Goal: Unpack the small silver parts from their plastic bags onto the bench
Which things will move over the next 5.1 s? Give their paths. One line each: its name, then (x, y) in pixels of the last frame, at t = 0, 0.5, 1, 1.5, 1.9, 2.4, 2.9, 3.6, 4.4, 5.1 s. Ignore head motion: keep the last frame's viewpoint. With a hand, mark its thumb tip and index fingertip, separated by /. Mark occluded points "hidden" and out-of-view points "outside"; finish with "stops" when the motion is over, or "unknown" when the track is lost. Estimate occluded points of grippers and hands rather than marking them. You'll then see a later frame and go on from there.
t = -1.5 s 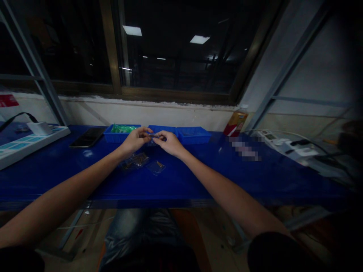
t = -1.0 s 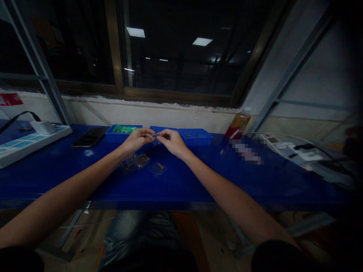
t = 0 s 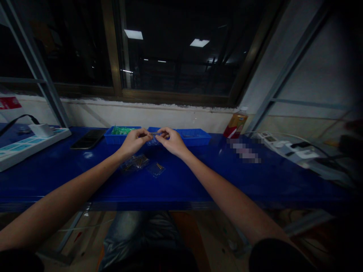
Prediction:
small clear plastic bag: (154, 140) (155, 142) (154, 141) (154, 140) (153, 137) (152, 132) (155, 132) (155, 135) (176, 127) (194, 124)
left hand: (152, 137)/(151, 139) (153, 139)/(152, 141) (155, 138)/(154, 139) (154, 139)/(154, 140) (153, 136)/(149, 140) (151, 135)/(150, 135) (154, 133)/(152, 136) (155, 136)/(153, 137) (160, 156)/(162, 149) (157, 159)/(157, 158)
right hand: (156, 137)/(157, 134) (156, 138)/(157, 139) (156, 140)/(155, 138) (157, 140)/(156, 141) (161, 137)/(160, 138) (160, 136)/(158, 131) (157, 136)/(157, 137) (155, 137)/(157, 139) (178, 125)/(178, 127) (198, 121)/(196, 122)

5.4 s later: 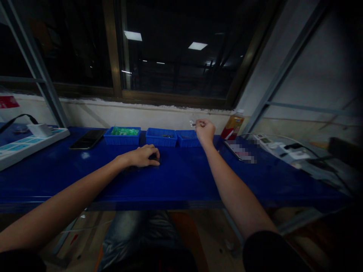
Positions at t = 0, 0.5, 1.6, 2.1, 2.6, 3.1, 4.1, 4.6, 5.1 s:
small clear plastic bag: (193, 123) (195, 136) stops
small clear plastic bag: (155, 161) (157, 145) (155, 140) (155, 138) (154, 137) (155, 136) (155, 133) stops
left hand: (159, 164)/(158, 158) (155, 143)/(156, 140) (154, 136)/(152, 136) (153, 134)/(153, 134) (153, 134)/(152, 135) (154, 136)/(153, 136) stops
right hand: (197, 122)/(195, 122) (171, 127)/(170, 127) (155, 135)/(156, 137) (157, 133)/(158, 136) (155, 136)/(155, 136) (156, 136)/(157, 136) (155, 136)/(156, 138) (156, 136)/(156, 139) (158, 135)/(157, 135)

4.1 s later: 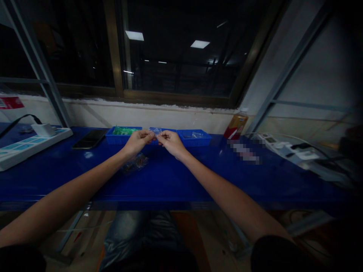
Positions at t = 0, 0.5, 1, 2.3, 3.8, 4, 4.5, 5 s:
small clear plastic bag: (156, 133) (156, 132) (156, 133) (190, 125) hidden hidden hidden hidden
small clear plastic bag: hidden hidden hidden (143, 155) hidden (160, 135) (157, 137) (157, 135)
left hand: (155, 134)/(155, 136) (156, 135)/(155, 135) (154, 137)/(154, 138) (146, 147)/(152, 143) (157, 138)/(159, 138) (157, 127)/(157, 130) (156, 137)/(153, 135) (154, 132)/(157, 137)
right hand: (157, 136)/(157, 138) (157, 135)/(157, 138) (159, 134)/(158, 135) (188, 125)/(186, 123) (165, 132)/(161, 128) (163, 129)/(160, 128) (164, 126)/(158, 132) (162, 136)/(158, 135)

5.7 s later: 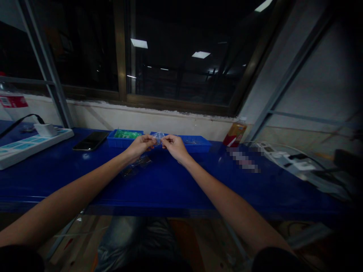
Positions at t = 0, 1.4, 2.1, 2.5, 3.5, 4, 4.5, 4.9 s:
small clear plastic bag: (159, 138) (190, 126) hidden hidden hidden hidden hidden hidden
small clear plastic bag: hidden (144, 162) (152, 149) (156, 149) (157, 149) (158, 143) (159, 134) (160, 137)
left hand: (157, 142)/(156, 141) (150, 156)/(147, 151) (155, 145)/(153, 145) (155, 142)/(155, 145) (156, 145)/(154, 146) (151, 141)/(155, 141) (149, 137)/(152, 129) (161, 143)/(161, 139)
right hand: (162, 138)/(161, 141) (191, 129)/(191, 130) (157, 143)/(157, 145) (158, 143)/(158, 145) (158, 146)/(159, 146) (159, 136)/(161, 147) (164, 136)/(164, 139) (164, 140)/(165, 138)

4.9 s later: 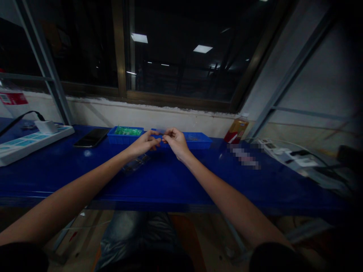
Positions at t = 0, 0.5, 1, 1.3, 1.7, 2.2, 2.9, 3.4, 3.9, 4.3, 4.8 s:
small clear plastic bag: (161, 134) (160, 138) (160, 142) (159, 135) (161, 136) hidden hidden hidden hidden hidden hidden
small clear plastic bag: hidden hidden hidden hidden hidden (141, 159) (153, 150) (156, 141) stops
left hand: (161, 140)/(161, 135) (158, 138)/(157, 140) (156, 142)/(159, 142) (154, 137)/(154, 135) (158, 139)/(158, 146) (145, 158)/(145, 153) (153, 151)/(150, 151) (154, 143)/(153, 145) (153, 137)/(152, 140) stops
right hand: (164, 136)/(166, 135) (164, 138)/(160, 139) (160, 137)/(160, 143) (163, 133)/(163, 135) (168, 135)/(166, 133) (194, 132)/(192, 127) (155, 146)/(156, 147) (159, 141)/(160, 140) (158, 141)/(159, 143) (159, 141)/(160, 144) (159, 138)/(159, 139)

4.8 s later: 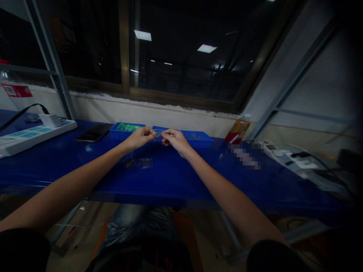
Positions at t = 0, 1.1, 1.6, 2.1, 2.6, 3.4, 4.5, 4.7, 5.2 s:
small clear plastic bag: (146, 162) (146, 162) (146, 162) (146, 162) (146, 162) (146, 162) (155, 147) stops
left hand: (157, 136)/(155, 137) (159, 135)/(158, 136) (158, 137)/(158, 139) (159, 138)/(158, 138) (157, 131)/(156, 137) (158, 136)/(159, 136) (156, 140)/(152, 144) (156, 137)/(154, 141) (155, 138)/(155, 141)
right hand: (161, 134)/(161, 136) (162, 136)/(164, 135) (160, 136)/(163, 136) (161, 139)/(161, 141) (162, 137)/(159, 135) (162, 137)/(161, 138) (187, 128)/(185, 127) (162, 137)/(159, 140) (162, 142)/(157, 144)

